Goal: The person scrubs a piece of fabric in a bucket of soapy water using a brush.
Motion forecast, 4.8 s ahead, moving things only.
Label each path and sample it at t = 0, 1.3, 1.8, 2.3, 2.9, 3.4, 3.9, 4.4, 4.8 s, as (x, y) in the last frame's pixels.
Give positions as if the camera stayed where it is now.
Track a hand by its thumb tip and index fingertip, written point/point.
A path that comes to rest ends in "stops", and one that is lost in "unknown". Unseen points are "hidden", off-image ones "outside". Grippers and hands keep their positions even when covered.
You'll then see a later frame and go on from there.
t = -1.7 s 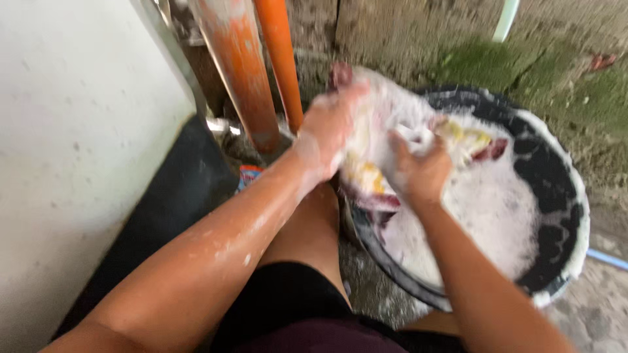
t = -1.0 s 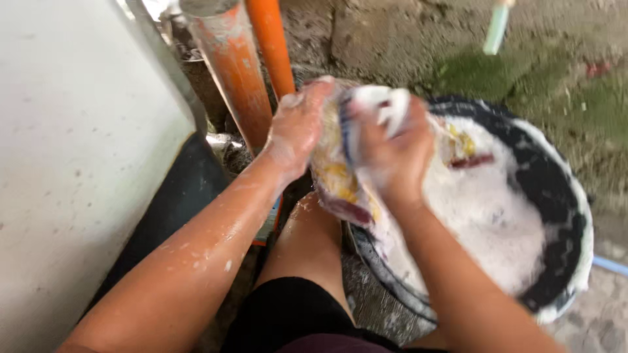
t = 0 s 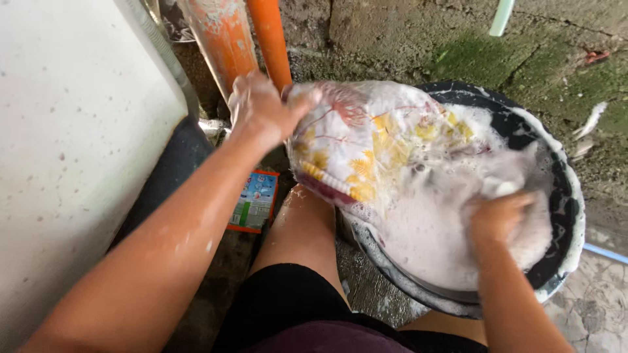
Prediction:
white floral cloth with maroon trim: (365, 137) (358, 150) (374, 142) (479, 144) (422, 127) (418, 123) (440, 153) (483, 168) (476, 184)
white scrub brush with blue bristles: (498, 189) (392, 119) (455, 173) (583, 190) (438, 229) (488, 194) (510, 222) (535, 203) (564, 220)
left hand: (319, 95)/(274, 102) (336, 80)/(359, 89) (369, 152)/(357, 121) (418, 99)/(410, 96) (437, 212)/(418, 217) (403, 178)/(397, 184) (400, 127)/(413, 127) (487, 138)/(518, 150) (470, 103)/(486, 121)
right hand: (491, 185)/(521, 186) (402, 98)/(426, 98) (458, 138)/(442, 149) outside/(617, 161) (438, 195)/(438, 209) (499, 156)/(481, 172) (513, 181)/(486, 164) (525, 159)/(507, 143) (567, 162)/(539, 145)

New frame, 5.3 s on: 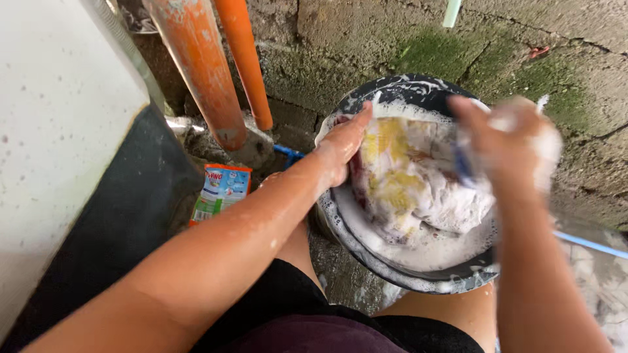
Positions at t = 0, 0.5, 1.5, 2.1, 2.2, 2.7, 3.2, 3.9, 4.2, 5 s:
white floral cloth with maroon trim: (417, 176) (408, 168) (358, 170) (363, 174) (393, 154) (385, 163) (355, 158) (354, 171) (396, 160) (405, 130)
white scrub brush with blue bristles: (476, 152) (345, 119) (344, 125) (342, 123) (313, 150) (325, 137) (393, 85) (369, 120) (307, 160) (521, 183)
left hand: (373, 105)/(394, 130) (325, 96)/(349, 95) (292, 113)/(319, 112) (300, 116)/(327, 118) (296, 117)/(321, 118) (292, 114)/(317, 116) (295, 119)/(324, 120) (300, 121)/(325, 123) (297, 119)/(322, 117) (347, 84)/(348, 86)
right hand: (445, 113)/(471, 130) (334, 96)/(341, 98) (334, 117)/(339, 115) (352, 103)/(354, 96) (339, 117)/(344, 108) (333, 114)/(343, 106) (362, 128)/(370, 106) (342, 148)/(349, 128) (344, 159)/(351, 141) (524, 119)/(516, 118)

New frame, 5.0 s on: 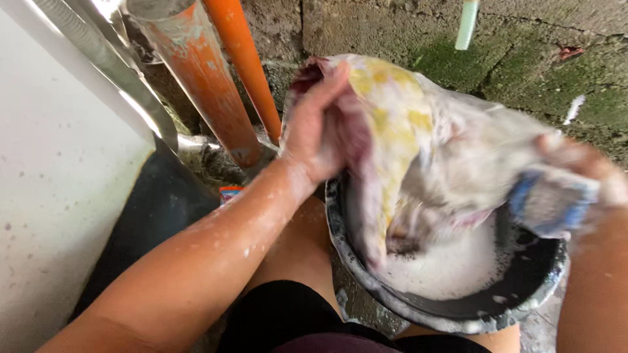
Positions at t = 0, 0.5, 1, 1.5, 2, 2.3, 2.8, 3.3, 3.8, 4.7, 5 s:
white floral cloth with maroon trim: (422, 147) (488, 180) (445, 157) (391, 167) (394, 185) (398, 192) (388, 195) (369, 204) (359, 187) (414, 143) (416, 155)
white scrub brush with blue bristles: (551, 201) (603, 244) (559, 174) (415, 117) (381, 111) (393, 116) (362, 121) (350, 129) (381, 150) (486, 190) (451, 191)
left hand: (360, 105)/(360, 106) (421, 153)/(416, 134) (378, 95)/(378, 89) (331, 116)/(335, 109) (338, 133)/(353, 141) (369, 137)/(380, 155) (338, 117)/(351, 129) (323, 121)/(341, 122) (322, 111)/(334, 124) (401, 209)/(390, 157) (389, 234)/(385, 198)
right hand: (555, 133)/(545, 130) (627, 176)/(601, 169) (604, 109)/(576, 120) (431, 107)/(452, 68) (392, 75)/(402, 87) (412, 79)/(419, 94) (383, 109)/(385, 99) (377, 130)/(391, 113) (375, 139)/(393, 117) (490, 185)/(510, 186) (461, 224)/(473, 219)

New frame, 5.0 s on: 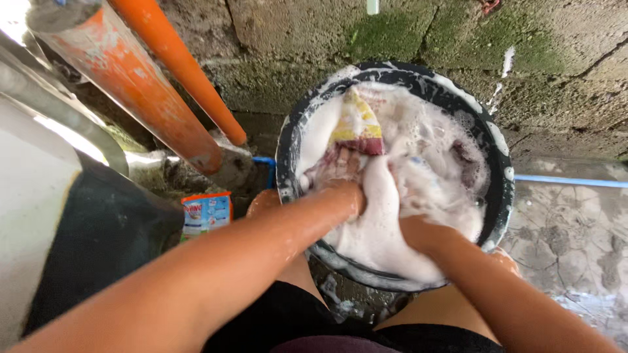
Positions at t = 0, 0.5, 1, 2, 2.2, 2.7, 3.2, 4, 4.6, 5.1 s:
white floral cloth with maroon trim: (378, 137) (381, 140) (362, 149) (356, 128) (346, 128) (356, 146) (345, 138) (366, 158) (376, 172) (377, 163)
white scrub brush with blue bristles: (416, 169) (428, 175) (441, 179) (453, 139) (383, 154) (431, 123) (433, 230) stops
left hand: (359, 219)/(351, 184) (365, 159)/(362, 147) (388, 152)/(395, 142) (368, 135)/(388, 130) (387, 154)/(410, 153) (376, 130)/(410, 132) (319, 108)/(363, 103) (292, 68)/(354, 64) (383, 139)/(370, 144) (379, 186)/(366, 185)
right hand: (428, 200)/(439, 193) (394, 189)/(393, 173) (432, 145)/(450, 157) (470, 99)/(474, 112) (388, 126)/(399, 143) (404, 99)/(414, 118) (400, 89)/(419, 82) outside (376, 56)/(383, 75) (392, 151)/(405, 124)

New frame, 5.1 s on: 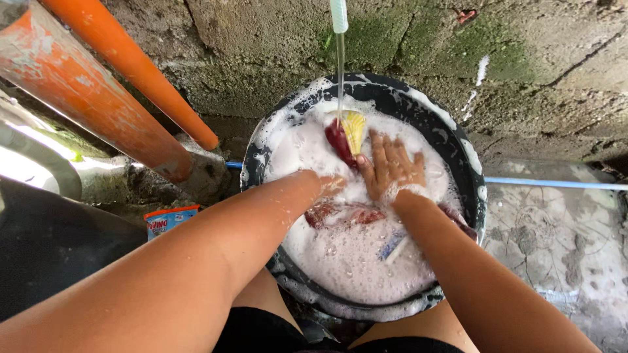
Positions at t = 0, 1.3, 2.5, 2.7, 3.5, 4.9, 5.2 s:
white floral cloth with maroon trim: (348, 172) (341, 144) (268, 167) (281, 213) (325, 160) (269, 172) (266, 199)
white scrub brush with blue bristles: (394, 246) (405, 185) (318, 132) (244, 156) (453, 203) (313, 151) (247, 118)
left hand: (352, 196)/(338, 195) (343, 97)/(350, 108) (218, 118)/(232, 119) (242, 115)/(260, 131) (265, 123)/(282, 125) (226, 101)/(251, 99) (238, 96)/(256, 104)
right hand: (362, 159)/(373, 130) (408, 178)/(422, 166) (330, 110)/(340, 106) (282, 115)/(291, 110) (483, 135)/(473, 139) (321, 121)/(347, 105) (282, 98)/(286, 102)

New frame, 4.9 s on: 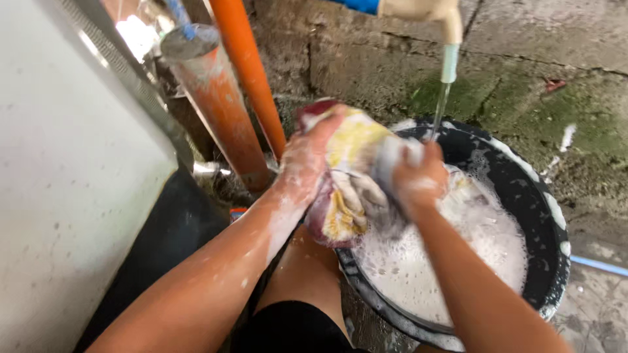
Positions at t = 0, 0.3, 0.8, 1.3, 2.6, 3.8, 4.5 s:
white floral cloth with maroon trim: (353, 176) (342, 201) (338, 201) (345, 205) (448, 181) (454, 180) (434, 193)
white scrub brush with blue bristles: (394, 165) (354, 126) (352, 129) (359, 135) (496, 180) (477, 152) (443, 116)
left hand: (333, 114)/(349, 115) (340, 111)/(348, 121) (336, 120)/(346, 103) (340, 103)/(352, 98) (413, 205)/(402, 171) (452, 121)/(460, 139) (429, 100)/(466, 106)
right hand: (401, 142)/(426, 132) (378, 117)/(379, 121) (380, 118)/(378, 126) (392, 129)/(398, 136) (508, 156)/(516, 155) (507, 142)/(527, 149) (468, 107)/(457, 109)

